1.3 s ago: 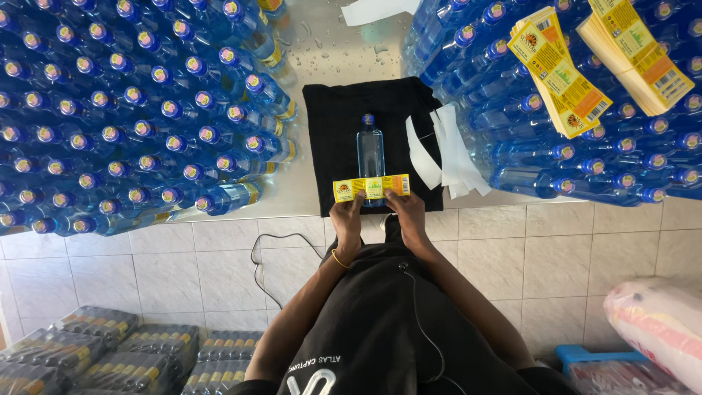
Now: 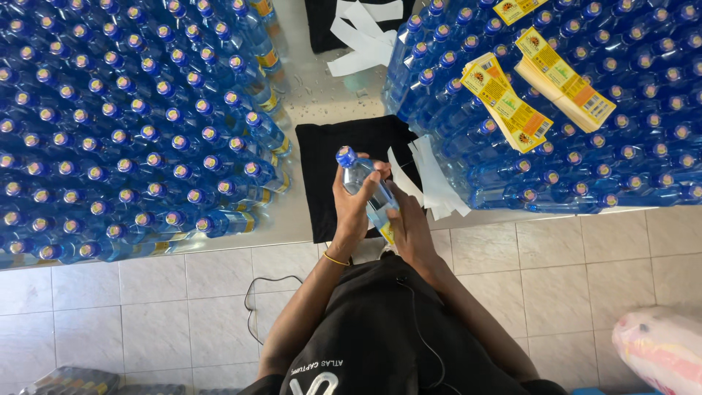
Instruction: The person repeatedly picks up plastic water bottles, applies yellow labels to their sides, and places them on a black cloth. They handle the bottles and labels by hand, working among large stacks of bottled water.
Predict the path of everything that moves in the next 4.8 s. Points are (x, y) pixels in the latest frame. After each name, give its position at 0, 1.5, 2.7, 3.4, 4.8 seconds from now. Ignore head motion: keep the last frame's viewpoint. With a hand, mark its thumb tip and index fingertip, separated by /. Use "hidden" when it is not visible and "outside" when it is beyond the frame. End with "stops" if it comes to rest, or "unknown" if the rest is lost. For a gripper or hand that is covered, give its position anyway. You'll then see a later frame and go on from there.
blue plastic water bottle: (369, 193) (384, 176) (255, 219) stops
blue plastic water bottle: hidden hidden hidden (422, 95) (380, 193)
yellow bottle label: (385, 228) (374, 219) hidden (275, 218) (275, 218)
yellow bottle label: hidden hidden hidden (507, 91) (398, 186)
left hand: (379, 181)/(366, 162) (383, 238)/(360, 192) (336, 229)/(332, 222) (435, 109)/(424, 74) (382, 177)/(382, 174)
right hand: (388, 213)/(388, 185) (390, 210)/(379, 188) (429, 152)/(430, 145) (512, 103)/(514, 100) (408, 193)/(407, 176)

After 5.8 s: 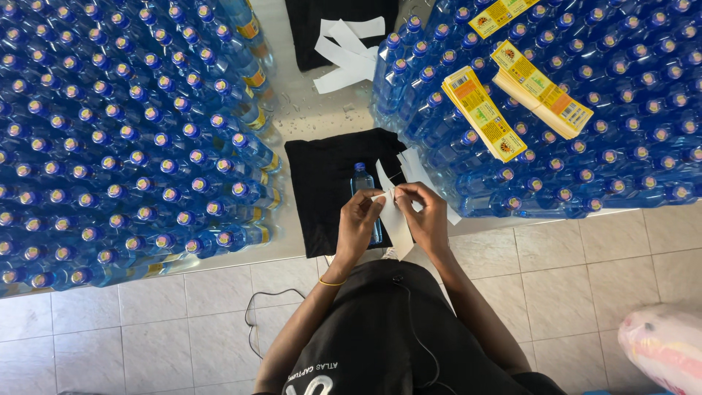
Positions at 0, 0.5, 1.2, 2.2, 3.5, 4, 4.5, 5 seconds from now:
yellow bottle label: (395, 223) (375, 205) (400, 201) (461, 199) (363, 211) (368, 228) stops
white label backing strip: (395, 223) (375, 205) (400, 201) (409, 175) (414, 169) stops
left hand: (382, 208)/(384, 204) (358, 193)/(354, 180) (391, 219)/(395, 210) (387, 156)/(392, 157) (349, 223)/(349, 226) (359, 237)/(357, 241) stops
right hand: (399, 198)/(396, 196) (418, 225)/(413, 217) (416, 205)/(415, 202) (515, 235)/(516, 230) (382, 220)/(384, 218) (383, 234)/(389, 232) stops

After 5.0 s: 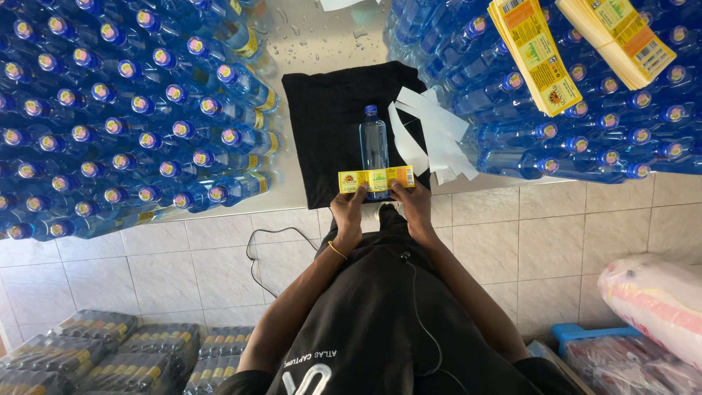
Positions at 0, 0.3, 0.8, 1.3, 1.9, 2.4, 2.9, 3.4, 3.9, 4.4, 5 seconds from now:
blue plastic water bottle: (375, 153) (374, 150) (352, 192) (367, 153) (404, 153) (387, 146) (396, 127) (281, 45) (252, 43) stops
blue plastic water bottle: hidden hidden hidden hidden hidden hidden hidden hidden hidden outside (434, 8)
yellow bottle label: (376, 179) (378, 176) (379, 232) (385, 196) (413, 201) (391, 198) (375, 169) hidden hidden hidden hidden
left hand: (369, 187)/(364, 192) (374, 185)/(367, 188) (323, 198)/(338, 131) (385, 147)/(359, 124) (356, 173)/(372, 127) (386, 190)/(375, 139) (375, 205)/(347, 158) (293, 219)/(298, 203) (285, 141)/(300, 116) (448, 75)/(440, 17) (440, 25)/outside
right hand: (389, 185)/(398, 180) (376, 195)/(403, 181) (413, 218)/(396, 198) (385, 190)/(393, 159) (435, 178)/(400, 173) (406, 185)/(391, 162) (384, 174)/(388, 138) (261, 77)/(273, 39) (302, 104)/(304, 76) (468, 140)/(446, 105) (525, 83)/(529, 76)

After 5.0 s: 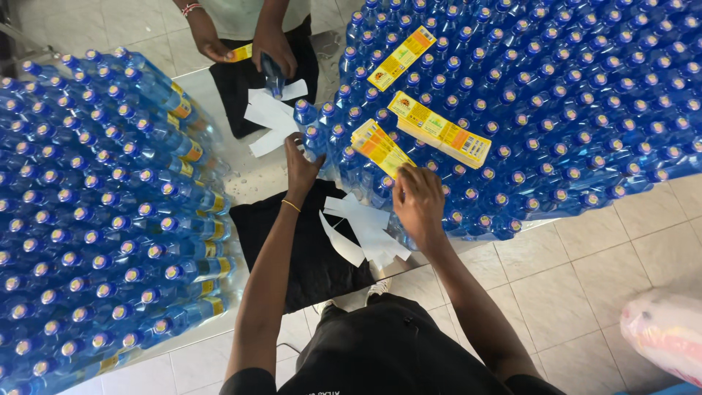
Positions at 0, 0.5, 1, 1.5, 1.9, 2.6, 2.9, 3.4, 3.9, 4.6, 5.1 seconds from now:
blue plastic water bottle: (317, 148) (266, 212) (308, 259) stops
yellow bottle label: (386, 153) (362, 210) (320, 241) (300, 250) (298, 254) (308, 267) (319, 271) (305, 252) (315, 266) (286, 279) (322, 266)
white label backing strip: hidden (365, 209) (324, 240) (306, 248) (304, 251) (311, 261) (322, 261) (310, 249) (321, 263) (293, 276) (314, 260)
left hand: (330, 155)/(303, 130) (260, 204)/(241, 201) (303, 244)/(289, 234) (279, 250)/(285, 245) (289, 266)/(295, 259) (300, 268)/(306, 264) (304, 269)/(309, 266) (270, 250)/(276, 248) (303, 255)/(304, 248) (299, 292)/(287, 271) (298, 250)/(311, 251)
right hand: (398, 182)/(398, 177) (379, 233)/(382, 225) (334, 257)/(336, 245) (305, 263)/(299, 247) (291, 272)/(288, 254) (296, 276)/(295, 262) (321, 259)/(315, 262) (344, 273)/(342, 279) (322, 257)/(319, 250) (298, 278)/(294, 272) (335, 273)/(332, 266)

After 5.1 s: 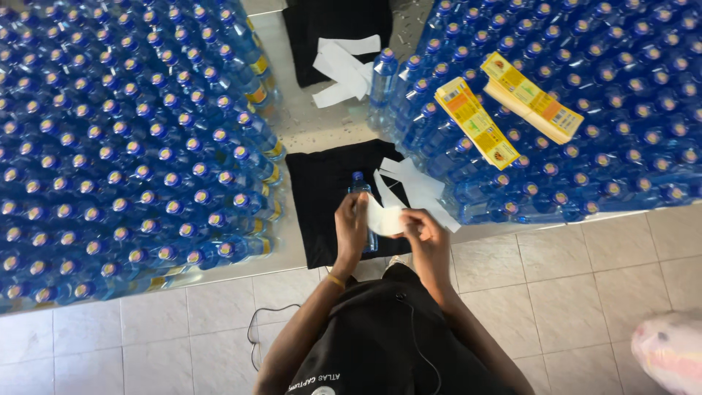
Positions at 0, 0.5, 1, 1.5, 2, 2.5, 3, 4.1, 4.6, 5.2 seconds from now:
blue plastic water bottle: (364, 211) (364, 211) (364, 211) (364, 211) (364, 211) (364, 211) (364, 211) (348, 229) (350, 211) (375, 219)
yellow bottle label: (388, 219) (476, 220) (367, 212) (359, 230) (362, 238) (362, 238) (362, 238) (369, 268) (372, 238) (393, 255)
white label backing strip: (376, 215) (411, 184) stops
left hand: (363, 202)/(372, 206) (398, 157)/(393, 155) (362, 214)/(370, 216) (347, 238)/(349, 242) (353, 242)/(351, 252) (354, 242)/(352, 255) (355, 241)/(352, 254) (328, 224)/(331, 177) (351, 190)/(329, 169) (337, 231)/(347, 188)
right hand: (406, 225)/(402, 219) (503, 228)/(500, 220) (389, 253)/(384, 250) (401, 248)/(394, 233) (375, 242)/(380, 243) (375, 242)/(380, 243) (372, 240)/(379, 243) (400, 233)/(393, 220) (369, 249)/(378, 215) (397, 222)/(363, 232)

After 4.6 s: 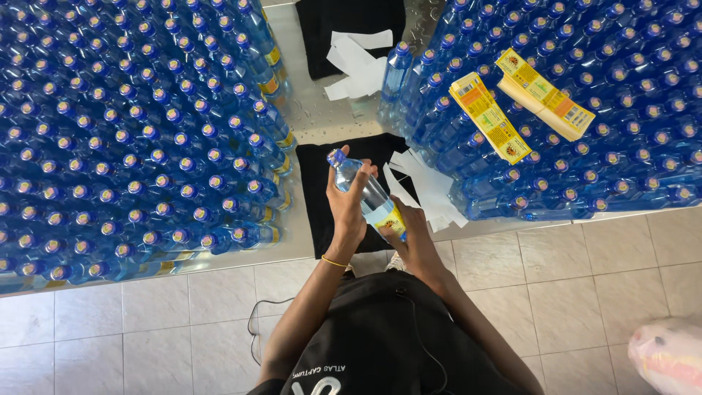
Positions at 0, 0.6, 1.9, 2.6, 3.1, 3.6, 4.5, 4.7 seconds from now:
blue plastic water bottle: (369, 197) (393, 206) (349, 188) (280, 175) (274, 167) hidden hidden hidden
yellow bottle label: (389, 225) (409, 242) (353, 227) hidden hidden hidden hidden hidden
stack of yellow labels: (490, 118) (490, 118) (490, 118) (490, 118) (490, 118) (490, 118) (555, 122) (633, 151)
thick banded stack of yellow labels: (545, 95) (545, 95) (545, 95) (545, 95) (545, 95) (545, 95) (537, 92) (513, 98)
left hand: (373, 175)/(349, 155) (358, 215)/(368, 173) (351, 235)/(330, 201) (314, 263)/(308, 247) (348, 208)/(344, 184) (430, 150)/(420, 128) (493, 105)/(528, 59) (508, 136)/(566, 86)
right hand: (385, 236)/(395, 204) (415, 210)/(380, 220) (364, 206)/(358, 197) (281, 193)/(289, 175) (336, 210)/(338, 171) (455, 171)/(471, 140) (542, 160)/(566, 131) (613, 188)/(636, 161)

